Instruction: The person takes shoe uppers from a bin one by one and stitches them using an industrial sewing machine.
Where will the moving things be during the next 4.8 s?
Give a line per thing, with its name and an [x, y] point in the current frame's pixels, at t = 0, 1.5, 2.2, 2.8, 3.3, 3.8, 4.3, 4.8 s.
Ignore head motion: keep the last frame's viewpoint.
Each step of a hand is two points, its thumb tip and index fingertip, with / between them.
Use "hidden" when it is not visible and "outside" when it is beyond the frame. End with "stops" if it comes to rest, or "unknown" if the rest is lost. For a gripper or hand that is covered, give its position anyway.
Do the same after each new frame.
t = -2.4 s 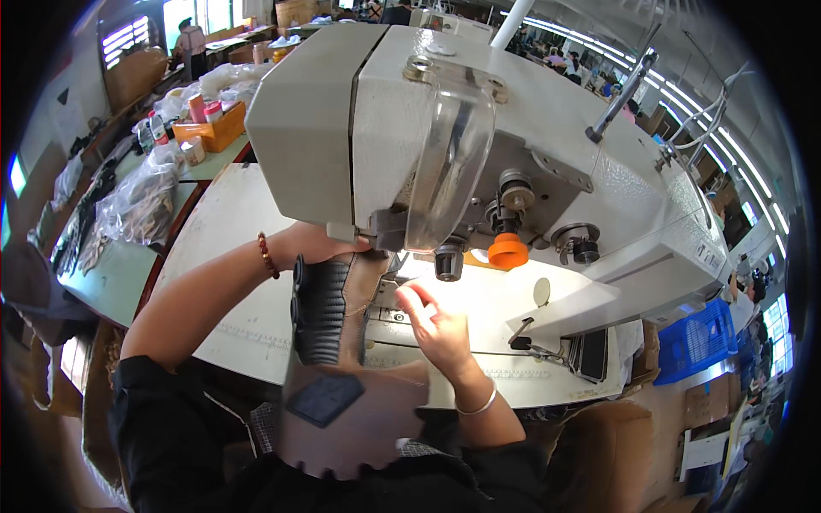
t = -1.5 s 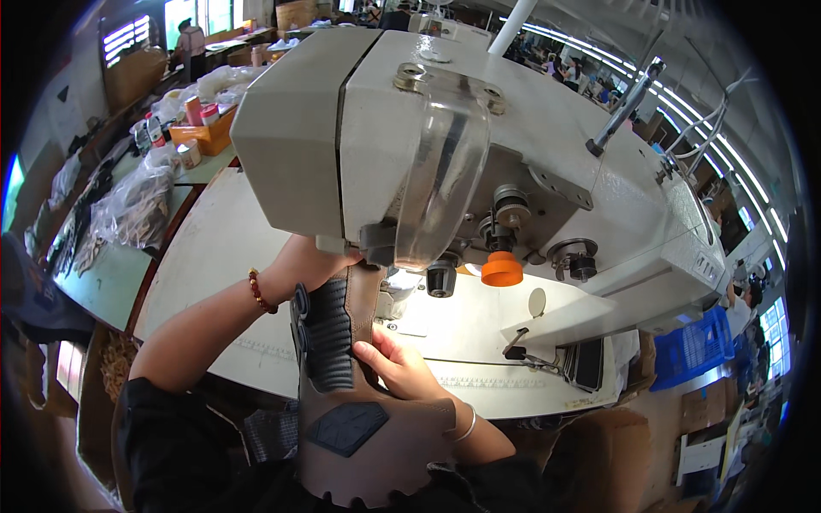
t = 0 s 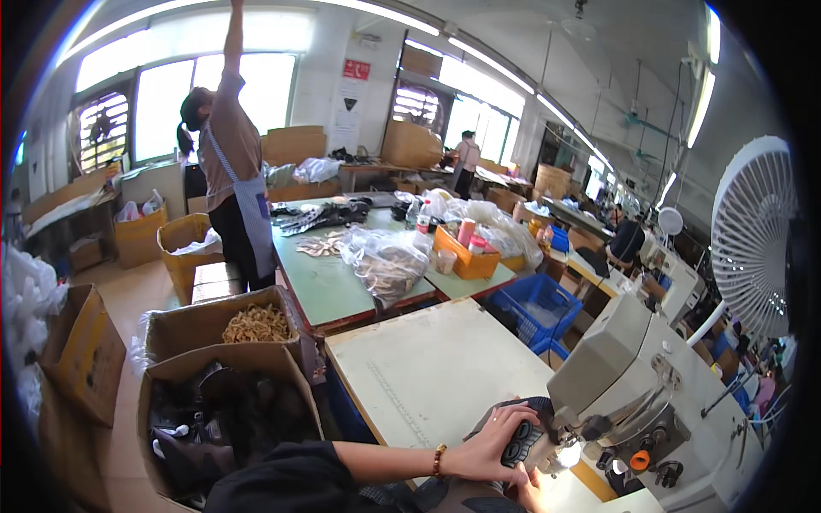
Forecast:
brown and black boot upper: [503, 462] outside outside outside [498, 503] [499, 500] [506, 496] [510, 488]
left hand: [525, 473]/[537, 426] [502, 487]/[520, 463] outside/[532, 481] [512, 487]/[532, 461] [517, 459]/[527, 443] [524, 446]/[531, 437] [529, 440]/[536, 433] [535, 434]/[542, 427]
right hand: [508, 467]/[506, 464] [528, 483]/[531, 471] [531, 495]/[522, 494] [531, 483]/[516, 483] [527, 472]/[523, 464] [527, 471]/[524, 463] [530, 473]/[524, 467] [535, 474]/[525, 469]

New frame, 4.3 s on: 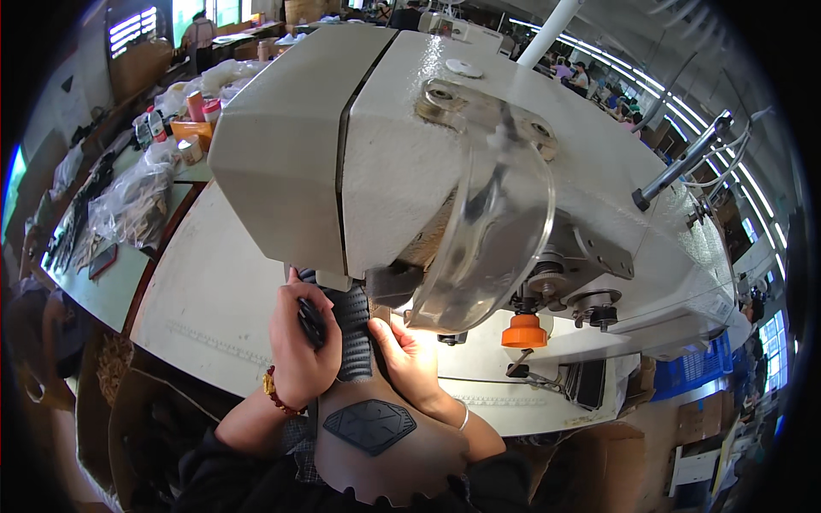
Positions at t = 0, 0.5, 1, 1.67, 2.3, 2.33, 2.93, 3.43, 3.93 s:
brown and black boot upper: [362, 380] [357, 369] [347, 357] [344, 339] [341, 334] [341, 333] [337, 332] [334, 330] [340, 299]
left hand: [323, 309]/[318, 302] [323, 298]/[318, 291] [316, 287]/[310, 274] [326, 273]/[319, 254] [327, 263]/[325, 254] [325, 261]/[322, 252] [331, 257]/[330, 243] [355, 242]/[363, 229] [317, 211]/[330, 205]
right hand: [373, 327]/[362, 322] [379, 324]/[365, 323] [376, 324]/[365, 322] [377, 333]/[372, 322] [375, 332]/[373, 333] [375, 332]/[372, 333] [373, 338]/[371, 323] [376, 349]/[374, 316] [399, 318]/[389, 332]

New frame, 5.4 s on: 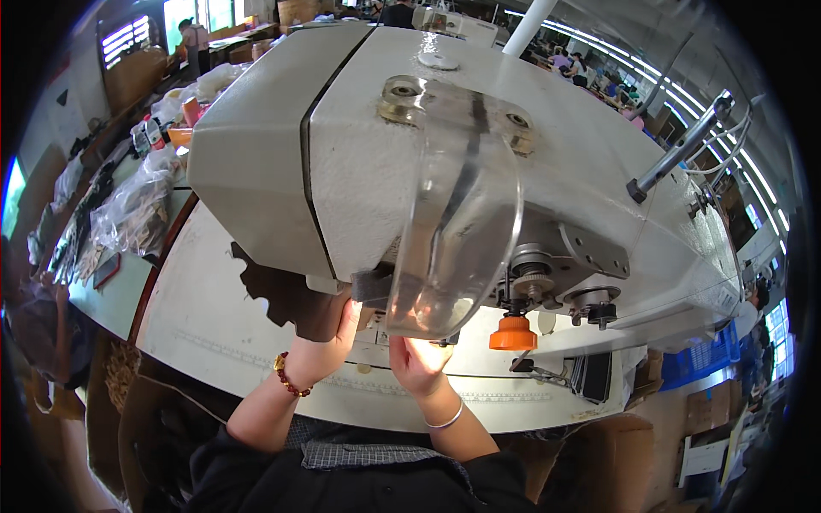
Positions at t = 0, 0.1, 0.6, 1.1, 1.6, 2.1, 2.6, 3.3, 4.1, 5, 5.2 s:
brown and black boot upper: [303, 300] [304, 299] [306, 297] [308, 293] [312, 290] [254, 273] [232, 343] [285, 301] [293, 308] stops
left hand: [355, 306]/[356, 291] [355, 306]/[357, 295] [353, 303]/[357, 296] [355, 303]/[359, 297] [360, 301]/[362, 297] [263, 307]/[258, 289] [201, 375]/[207, 358] [224, 297]/[230, 272] [229, 309]/[233, 280] [231, 300]/[236, 272] [230, 307]/[232, 275]
right hand: [400, 324]/[393, 312] [397, 322]/[393, 314] [404, 326]/[396, 315] [397, 323]/[392, 311] [405, 318]/[395, 307] [365, 350]/[359, 335] [319, 325]/[314, 314] [359, 323]/[349, 318] [374, 337]/[383, 308] [376, 344]/[373, 329] [374, 350]/[370, 339]

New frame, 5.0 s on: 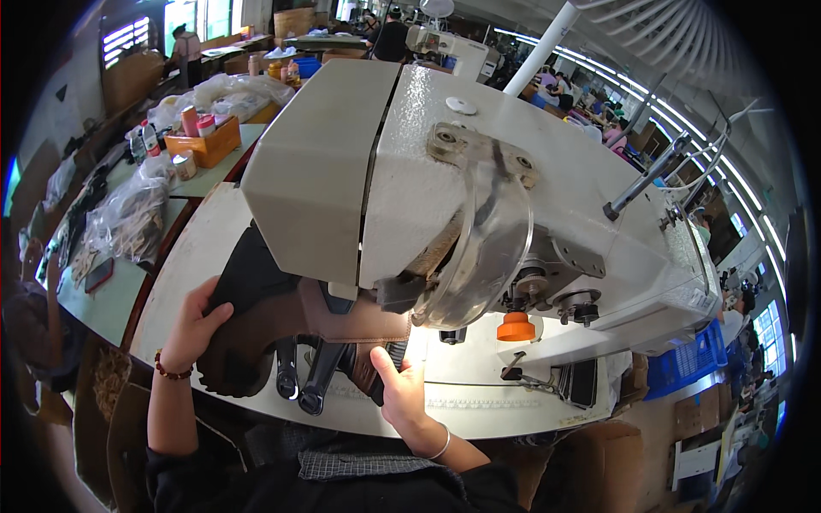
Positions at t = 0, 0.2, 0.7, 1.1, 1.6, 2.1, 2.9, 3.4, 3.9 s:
brown and black boot upper: [298, 318] [294, 319] [289, 319] [287, 316] [282, 316] [285, 313] [280, 305] stops
left hand: [233, 310]/[238, 283] [232, 316]/[234, 285] [370, 361]/[385, 328] [381, 370]/[398, 338] [379, 364]/[387, 335] [382, 357]/[387, 332] [384, 355]/[389, 329] [360, 385]/[371, 348] [185, 318]/[175, 300]
right hand: [374, 353]/[371, 340] [372, 359]/[367, 348] [374, 360]/[366, 346] [360, 393]/[356, 393] [363, 387]/[358, 383] [363, 380]/[357, 375] [366, 369]/[359, 371] [372, 362]/[363, 360] [338, 353]/[336, 348]

